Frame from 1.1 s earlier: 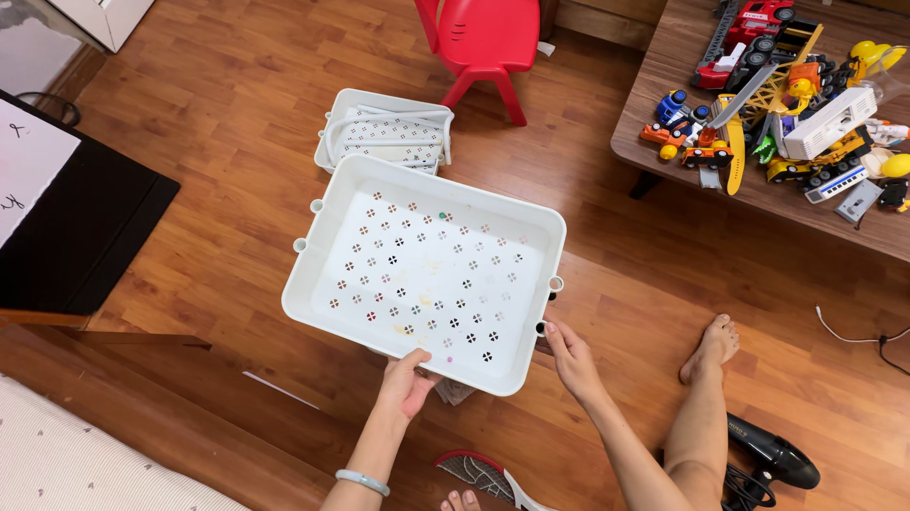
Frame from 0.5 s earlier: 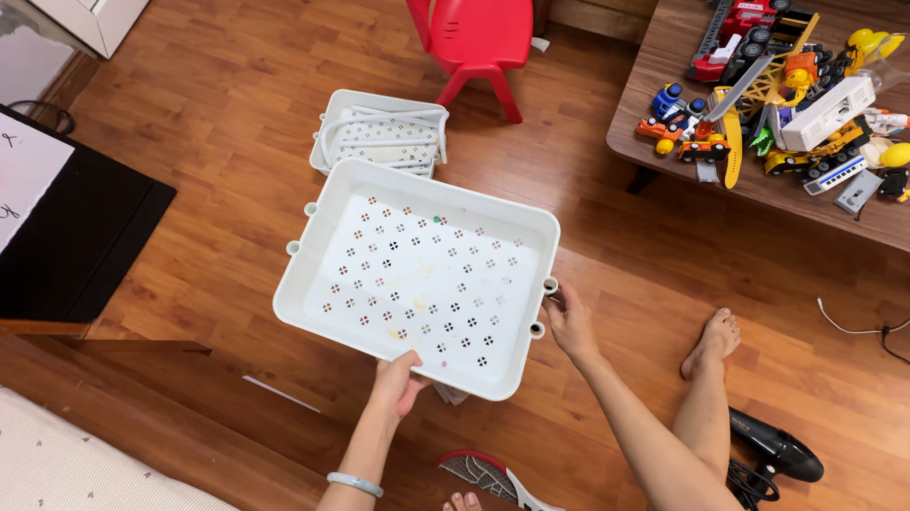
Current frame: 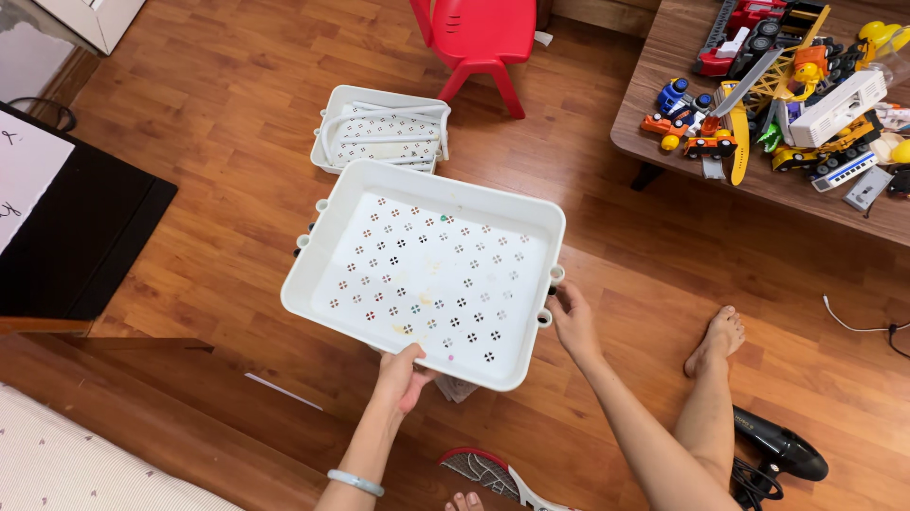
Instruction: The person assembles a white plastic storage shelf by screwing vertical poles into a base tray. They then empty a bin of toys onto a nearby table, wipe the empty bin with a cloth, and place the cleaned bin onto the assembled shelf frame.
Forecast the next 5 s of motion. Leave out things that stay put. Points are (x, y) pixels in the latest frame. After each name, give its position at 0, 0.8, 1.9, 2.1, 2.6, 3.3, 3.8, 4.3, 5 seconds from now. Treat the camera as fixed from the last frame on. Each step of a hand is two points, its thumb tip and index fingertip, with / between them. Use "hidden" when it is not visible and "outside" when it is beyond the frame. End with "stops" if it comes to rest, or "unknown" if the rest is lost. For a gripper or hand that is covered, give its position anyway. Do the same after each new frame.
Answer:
large white perforated plastic bin: (424, 275) (423, 281) (413, 276) (411, 275) (409, 276) (408, 280) (406, 280) (411, 282) (444, 284)
left hand: (421, 353)/(412, 330) (420, 358)/(391, 334) (529, 360)/(525, 319) (536, 346)/(530, 319) (522, 343)/(525, 324) (525, 346)/(525, 317) (518, 360)/(521, 322) (475, 342)/(467, 312) (275, 349)/(274, 340)
right hand: (547, 297)/(547, 280) (538, 331)/(535, 311) (535, 334)/(545, 300) (532, 332)/(540, 298) (540, 311)/(555, 279) (536, 300)/(539, 277) (537, 309)/(539, 287) (537, 325)/(557, 319) (558, 286)/(563, 263)

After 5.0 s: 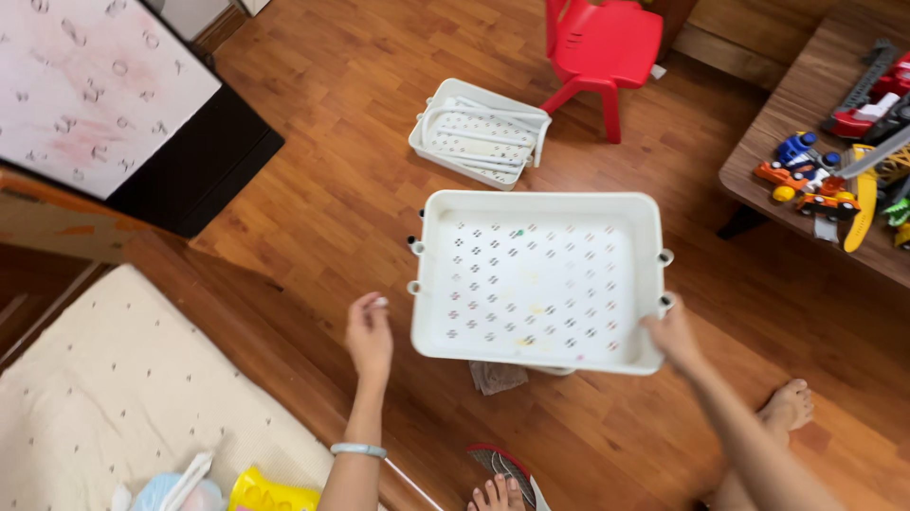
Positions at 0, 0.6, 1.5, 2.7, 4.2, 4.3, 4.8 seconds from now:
large white perforated plastic bin: (537, 282) (601, 272) (587, 298) (563, 295) (566, 289) stops
left hand: (378, 301)/(377, 293) (461, 307)/(450, 290) (460, 321)/(484, 328) (475, 325)/(474, 301) (467, 309)/(484, 317) (463, 309)/(481, 316) (467, 330)/(472, 312)
right hand: (644, 315)/(654, 294) (710, 275)/(706, 248) (521, 389)/(522, 372) (499, 369)/(500, 356) stops

